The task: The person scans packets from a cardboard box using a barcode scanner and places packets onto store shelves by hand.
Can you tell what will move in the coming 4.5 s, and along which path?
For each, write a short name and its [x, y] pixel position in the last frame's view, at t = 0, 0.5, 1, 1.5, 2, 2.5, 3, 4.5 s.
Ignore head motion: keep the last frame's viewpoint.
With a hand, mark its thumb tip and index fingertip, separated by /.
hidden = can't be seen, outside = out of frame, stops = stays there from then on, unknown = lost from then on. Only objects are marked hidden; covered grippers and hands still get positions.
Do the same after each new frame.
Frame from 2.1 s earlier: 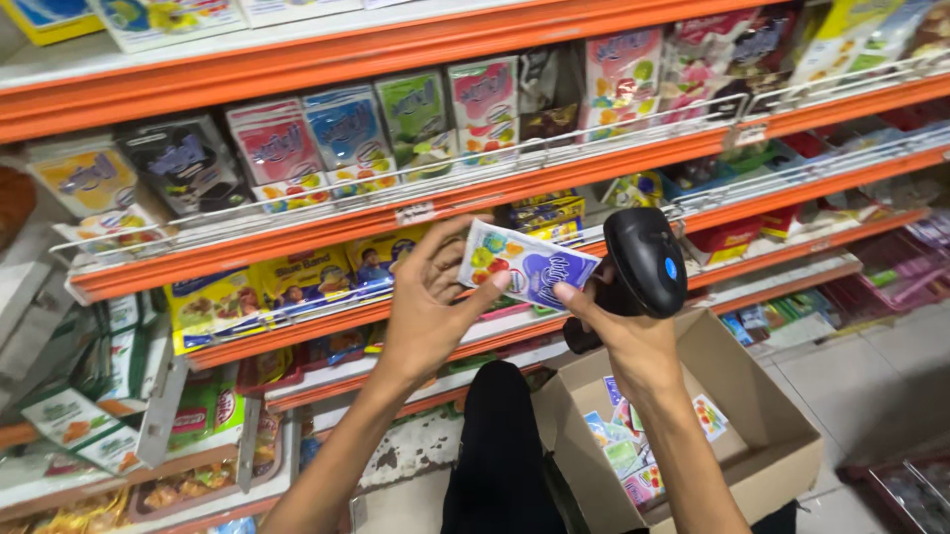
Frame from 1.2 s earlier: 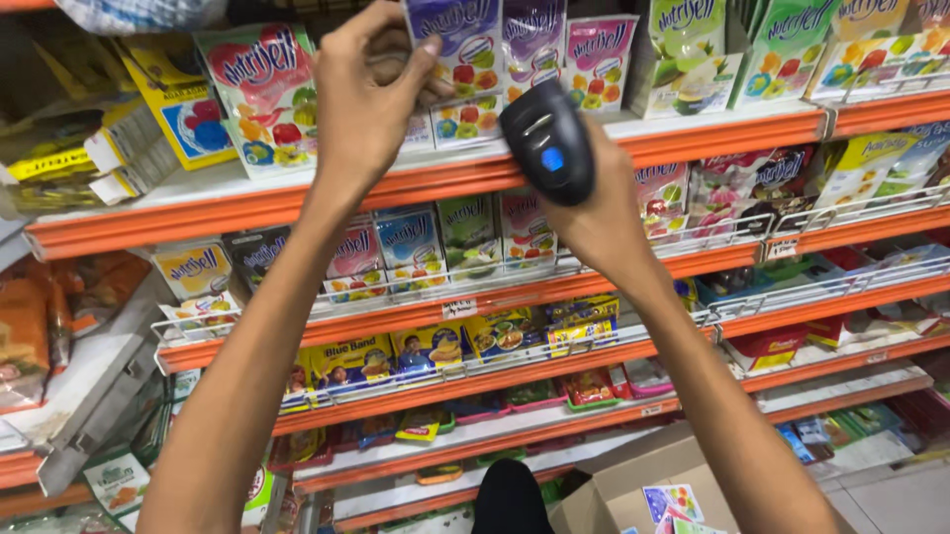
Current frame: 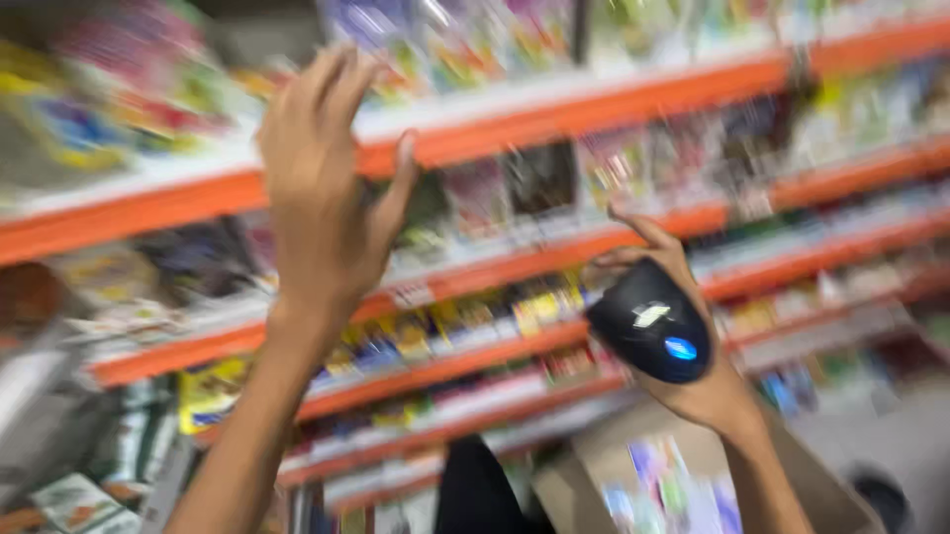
black barcode scanner: [650, 322] outside outside outside outside outside outside outside
purple Nutrijell packet: [721, 472] [721, 472] [721, 472] [737, 496] [732, 498] [727, 522] [723, 531] [716, 518]
left hand: [408, 175]/[371, 125] [643, 524]/[661, 496] [720, 519]/[704, 471] [697, 527]/[705, 490] [695, 499]/[705, 483] [676, 523]/[677, 499] [669, 530]/[664, 489] outside/[652, 488]
right hand: [592, 333]/[606, 265] outside outside outside outside outside outside outside

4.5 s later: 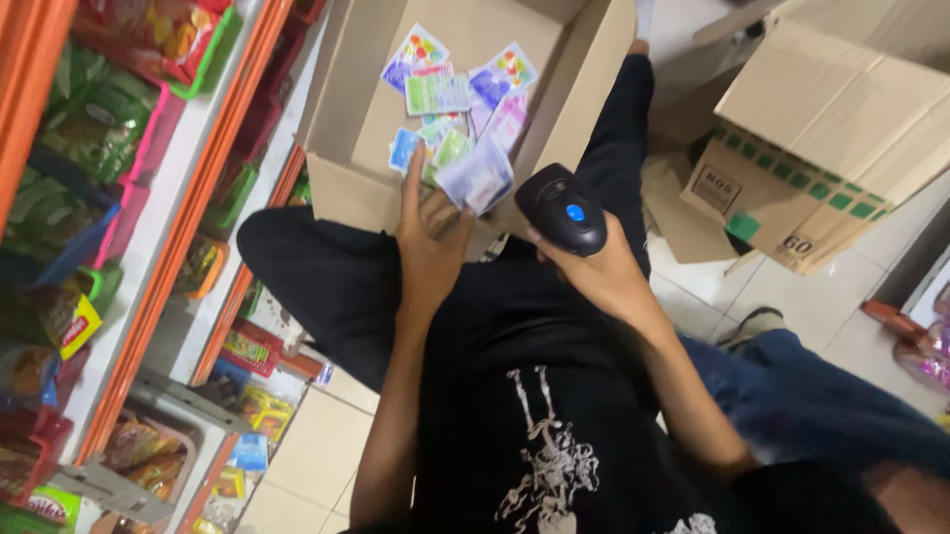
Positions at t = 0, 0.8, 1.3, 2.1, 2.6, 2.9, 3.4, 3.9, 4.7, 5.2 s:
black barcode scanner: [561, 211] [593, 165] [588, 169] [567, 184] [545, 207] [460, 210] outside hidden hidden hidden
purple Nutrijell packet: [475, 175] [528, 185] [505, 181] [497, 230] [480, 258] [391, 249] [39, 297] hidden hidden hidden
left hand: [470, 213]/[419, 149] [547, 189]/[524, 139] [506, 177]/[501, 152] [507, 253]/[488, 233] [470, 275]/[440, 267] [419, 305]/[358, 266] outside unknown
right hand: [528, 236]/[535, 231] [553, 185]/[560, 165] [548, 195]/[552, 172] [523, 229]/[538, 211] [498, 257]/[509, 232] [409, 270]/[406, 226] outside/[8, 324] unknown

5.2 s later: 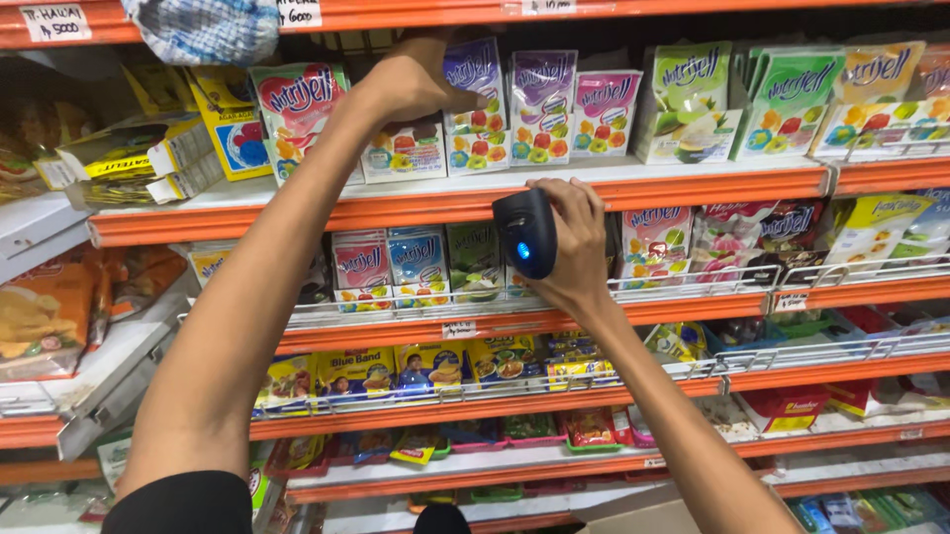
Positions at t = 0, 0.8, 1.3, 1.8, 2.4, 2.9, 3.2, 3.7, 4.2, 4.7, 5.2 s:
black barcode scanner: [524, 233] [527, 229] [525, 236] outside outside outside outside outside outside outside outside
purple Nutrijell packet: [473, 86] [489, 98] [491, 107] hidden hidden hidden hidden hidden hidden hidden hidden
left hand: [481, 108]/[474, 37] [504, 114]/[500, 28] [502, 120]/[488, 53] outside outside outside outside outside outside outside outside
right hand: [510, 240]/[525, 195] [519, 225]/[536, 190] [519, 242]/[537, 201] outside outside outside outside outside outside outside outside

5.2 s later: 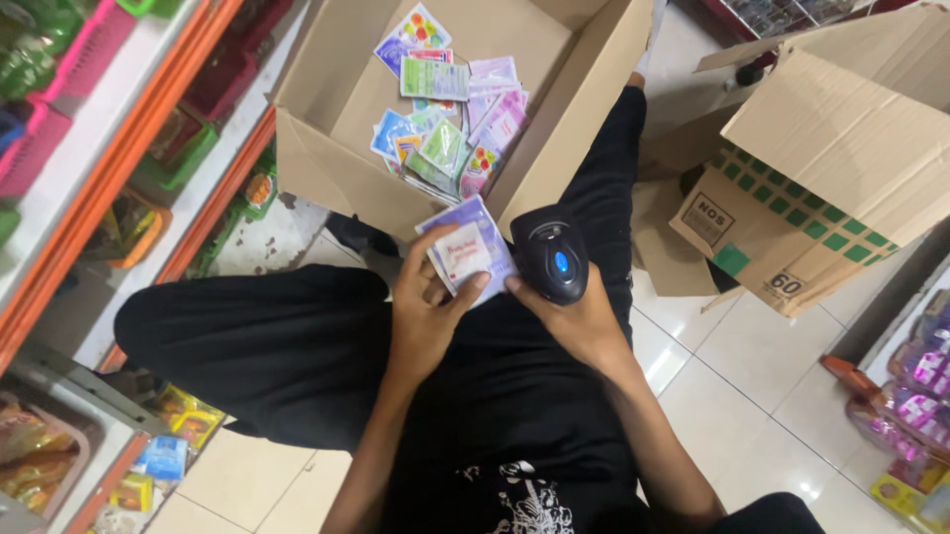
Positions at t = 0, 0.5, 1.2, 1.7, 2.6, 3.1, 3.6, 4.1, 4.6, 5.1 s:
black barcode scanner: [551, 255] [567, 253] [596, 248] [601, 235] [589, 239] [564, 238] [556, 246] [580, 265] [555, 273] [551, 196]
purple Nutrijell packet: [468, 252] [475, 253] [506, 252] [401, 253] [392, 250] [478, 260] [481, 303] [489, 316] [475, 326] [426, 288]
left hand: [483, 277]/[454, 227] [481, 249]/[462, 222] [501, 283]/[478, 219] [385, 298]/[375, 213] [414, 264]/[390, 223] [444, 280]/[408, 282] [448, 299]/[420, 282] [452, 329]/[418, 282] [439, 343]/[415, 298] [396, 306]/[374, 282]
right hand: [508, 280]/[515, 265] [510, 278]/[527, 281] [533, 271]/[560, 269] [538, 268]/[568, 256] [528, 273]/[559, 262] [529, 254]/[519, 240] [500, 295]/[508, 278] [516, 306]/[533, 284] [497, 315]/[510, 292] [518, 219]/[521, 216]

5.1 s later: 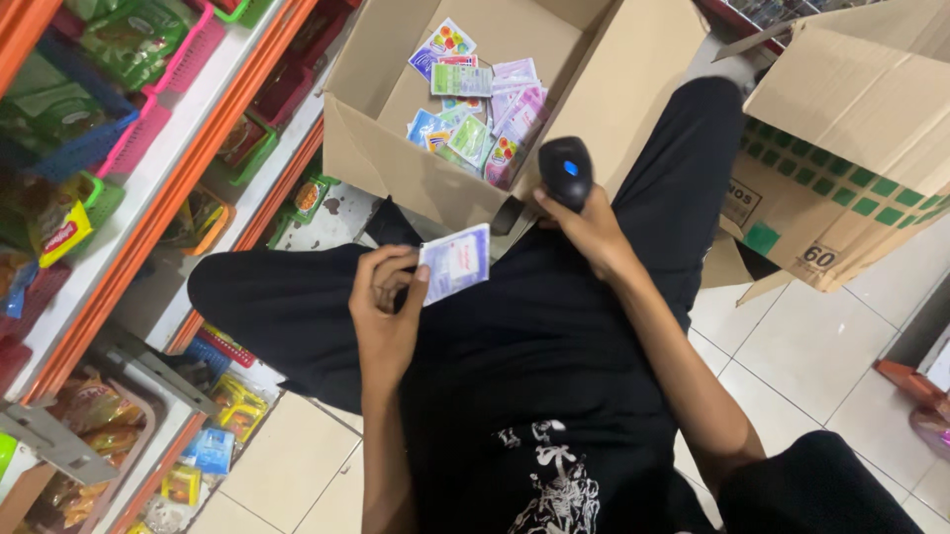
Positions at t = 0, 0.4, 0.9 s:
purple Nutrijell packet: [454, 263] [471, 225] [521, 177]
left hand: [427, 272]/[407, 251] [442, 229]/[428, 214] [492, 177]/[480, 161]
right hand: [535, 195]/[539, 193] [533, 170]/[541, 185] [547, 182]/[550, 172]

